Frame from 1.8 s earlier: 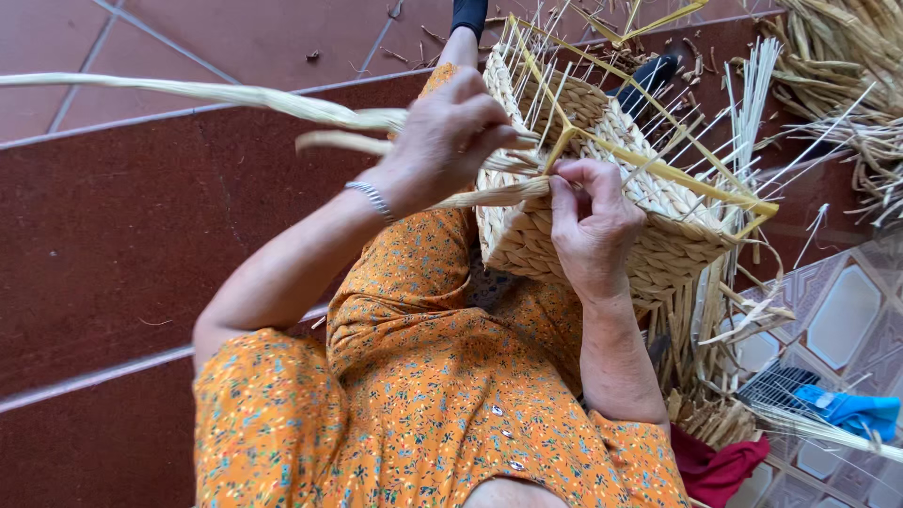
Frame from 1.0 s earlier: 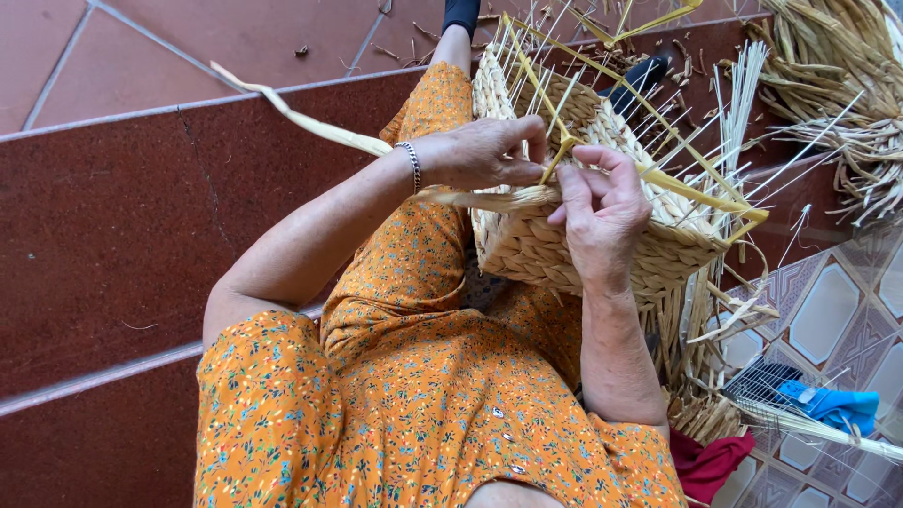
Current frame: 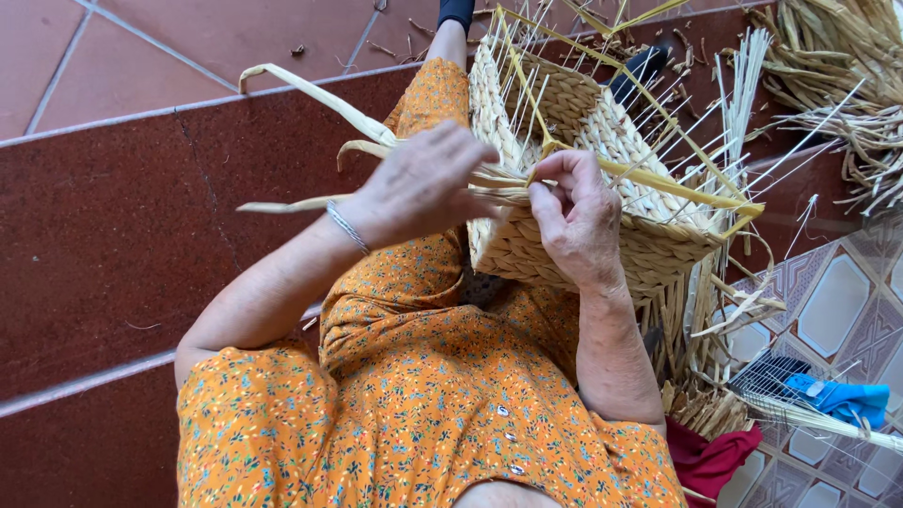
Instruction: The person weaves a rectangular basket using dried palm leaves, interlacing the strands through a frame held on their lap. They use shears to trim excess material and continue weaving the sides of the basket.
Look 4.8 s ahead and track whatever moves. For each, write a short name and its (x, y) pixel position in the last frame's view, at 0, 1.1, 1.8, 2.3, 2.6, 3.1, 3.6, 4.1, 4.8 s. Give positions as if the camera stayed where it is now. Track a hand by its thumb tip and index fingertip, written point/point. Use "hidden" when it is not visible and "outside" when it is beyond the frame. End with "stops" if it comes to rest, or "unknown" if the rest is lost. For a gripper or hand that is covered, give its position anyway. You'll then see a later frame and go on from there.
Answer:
rectangular woven basket with yellow frame: (607, 181) (556, 132) (511, 152) (507, 153) (501, 143) (506, 142) stops
long dried palm leaf weaving strands: (388, 148) (527, 72) (473, 251) (521, 238) (520, 231) (523, 226) (512, 244) (513, 235) (569, 130)
left hand: (487, 209)/(479, 166) (353, 48)/(340, 30) (384, 137)/(355, 75) (581, 194)/(589, 187) (630, 161)/(627, 142) (636, 163)/(631, 162) (567, 172)/(564, 161) (545, 244)/(597, 212) (572, 139)/(578, 128)
right hand: (536, 185)/(547, 173) (757, 133)/(807, 136) (659, 180)/(657, 165) (654, 178)/(658, 172) (659, 174)/(664, 169) (661, 172)/(667, 167) (632, 169)/(634, 173) (646, 154)/(660, 149) (641, 186)/(647, 172)

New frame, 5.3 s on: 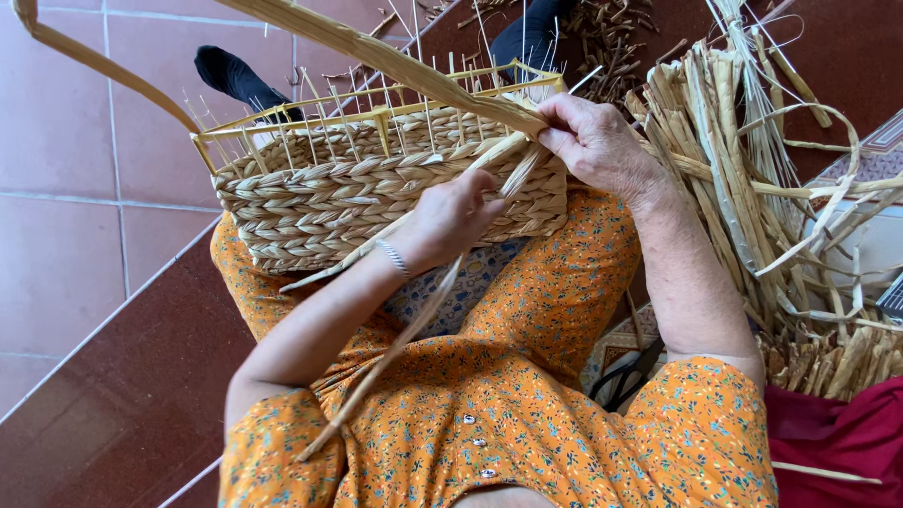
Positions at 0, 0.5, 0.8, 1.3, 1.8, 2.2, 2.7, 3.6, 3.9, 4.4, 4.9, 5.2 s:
long dried palm leaf weaving strands: (473, 176) (463, 104) (438, 118) (438, 115) (401, 159) (391, 176) (383, 171) (381, 183) (367, 148) (359, 148) (378, 146) (389, 125)
left hand: (507, 204)/(494, 182) (484, 141)/(493, 121) (469, 153)/(467, 140) (491, 118)/(494, 114) (469, 162)/(457, 116) (435, 166)/(419, 162) (425, 173)/(424, 141) (420, 174)/(413, 170) (407, 126)/(387, 143) (432, 139)/(452, 111) (458, 158)/(460, 147) (475, 125)/(468, 126)
right hand: (539, 134)/(535, 119) (536, 132)/(528, 117) (532, 122)/(528, 116) (522, 124)/(527, 111) (509, 135)/(509, 136) (509, 115)/(520, 124) (507, 116)/(490, 113) (508, 156)/(487, 126) (500, 149)/(483, 127) (499, 132)/(495, 116) (497, 123)/(496, 124) (496, 124)/(492, 120)

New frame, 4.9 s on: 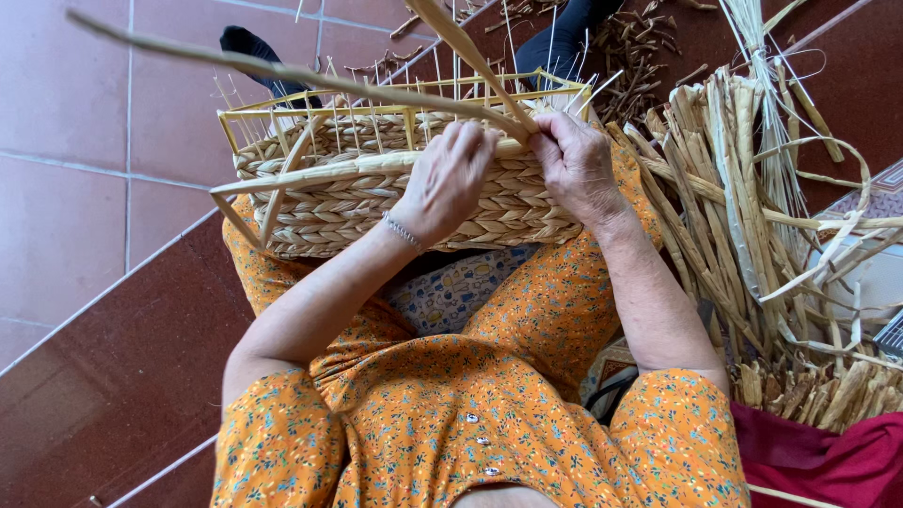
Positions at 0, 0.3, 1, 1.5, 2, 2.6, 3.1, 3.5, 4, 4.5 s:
rectangular woven basket with yellow frame: (409, 167) (408, 168) (410, 165) (414, 169) (418, 173) (422, 177) (418, 177) (429, 175) (424, 175) (417, 177)
long dried palm leaf weaving strands: (409, 141) (422, 122) (422, 155) (422, 176) (451, 150) (446, 161) (434, 183) (411, 166) (420, 193) (438, 141)
left hand: (487, 162)/(490, 151) (507, 131)/(499, 131) (456, 153)/(448, 137) (422, 181)/(394, 185) (401, 159)/(360, 173) (391, 166)/(363, 156) (397, 203)/(368, 214) (382, 185)/(354, 169) (381, 210)/(377, 206) (491, 134)/(491, 131)
right hand: (531, 132)/(530, 133) (531, 132)/(528, 128) (508, 136)/(514, 137) (527, 122)/(528, 133) (570, 151)/(578, 143) (560, 137)/(565, 132) (529, 128)/(536, 137) (532, 130)/(551, 106) (522, 165)/(513, 141) (523, 141)/(516, 136)

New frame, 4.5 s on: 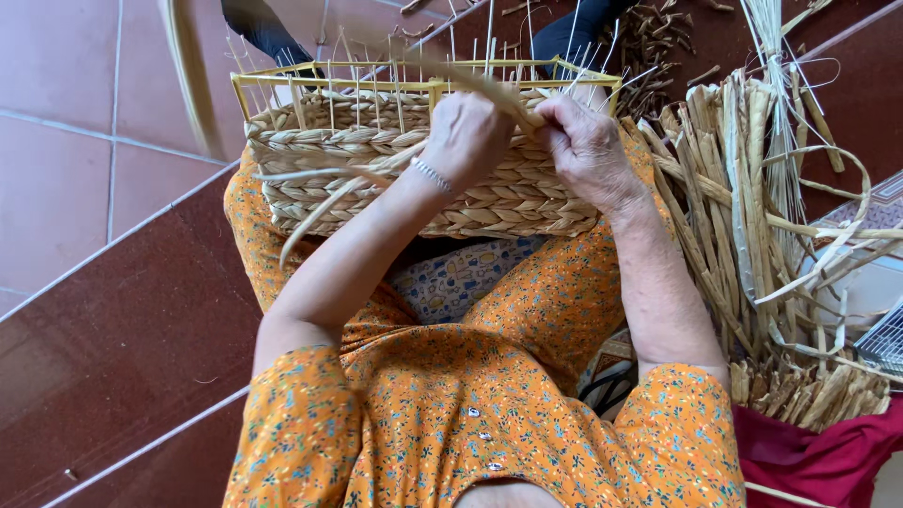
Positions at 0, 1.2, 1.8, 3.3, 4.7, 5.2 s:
rectangular woven basket with yellow frame: (427, 155) (438, 161) (439, 159) (441, 158) (451, 155) (442, 159)
long dried palm leaf weaving strands: (451, 120) (428, 160) (404, 144) (425, 162) (390, 112) (437, 89)
left hand: (505, 117)/(505, 115) (420, 169)/(412, 156) (383, 141)/(384, 134) (430, 171)/(425, 165) (393, 214)/(395, 177) (479, 142)/(468, 145)
right hand: (539, 126)/(534, 120) (524, 120)/(534, 118) (509, 154)/(502, 130) (494, 123)/(504, 132) (502, 128)/(502, 119) (500, 123)/(497, 113)

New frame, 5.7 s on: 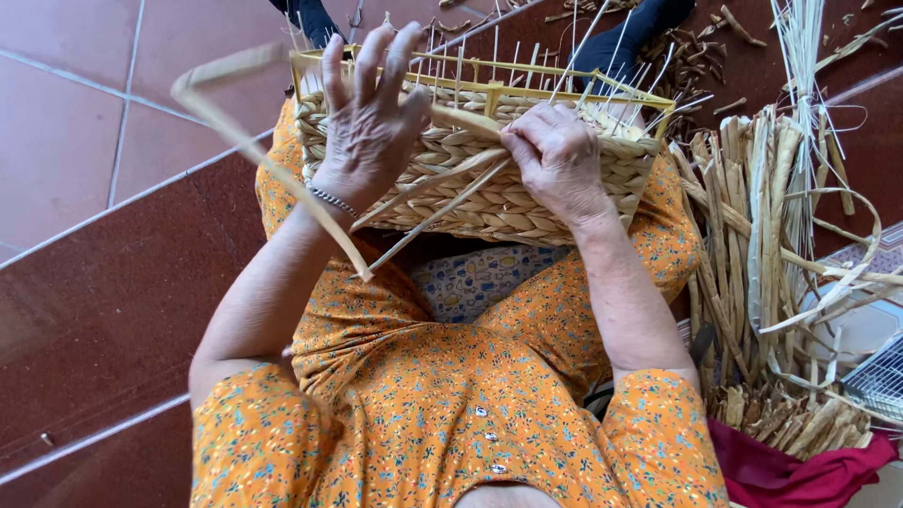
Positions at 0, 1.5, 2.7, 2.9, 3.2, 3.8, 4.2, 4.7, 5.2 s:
long dried palm leaf weaving strands: (430, 127) (439, 178) (426, 219) (418, 196) (416, 199) (435, 154) (421, 182) (402, 181) (375, 190)
left hand: (432, 121)/(421, 106) (491, 120)/(478, 121) (471, 114)/(470, 104) (464, 123)/(458, 118) (479, 118)/(453, 126) (449, 130)/(435, 115) (416, 111)/(422, 129) (372, 86)/(385, 102) (403, 186)/(382, 148)
right hand: (506, 138)/(512, 134) (497, 111)/(506, 104) (502, 136)/(503, 105) (496, 138)/(491, 112) (569, 143)/(561, 138) (649, 135)/(645, 116) (654, 139)/(641, 138) (658, 140)/(674, 127) (494, 136)/(481, 112)

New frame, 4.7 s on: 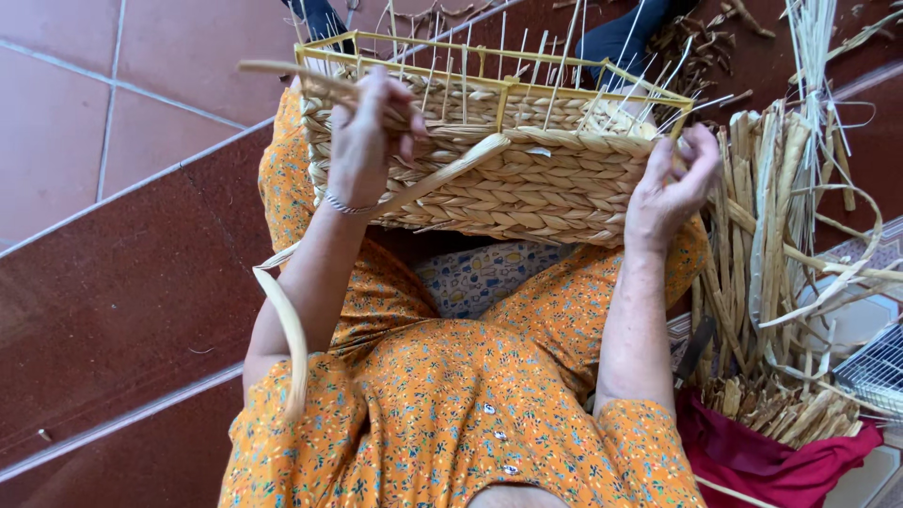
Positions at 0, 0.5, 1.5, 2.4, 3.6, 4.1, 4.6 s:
rectangular woven basket with yellow frame: (487, 152) (501, 145) (511, 148) (507, 147) (509, 141) (508, 139) (502, 143)
long dried palm leaf weaving strands: (409, 176) (383, 186) (381, 153) (413, 154) (433, 187) (407, 165) (426, 73)
left hand: (381, 78)/(394, 95) (411, 182)/(392, 142) (411, 165)/(406, 161) (444, 154)/(444, 157) (481, 177)/(476, 135) (448, 152)/(451, 134) (466, 134)/(467, 127)
right hand: (669, 141)/(684, 128) (505, 133)/(494, 108) (507, 123)/(500, 106) (487, 134)/(485, 122) (480, 136)/(484, 130) (496, 142)/(488, 115) (504, 126)/(502, 114)

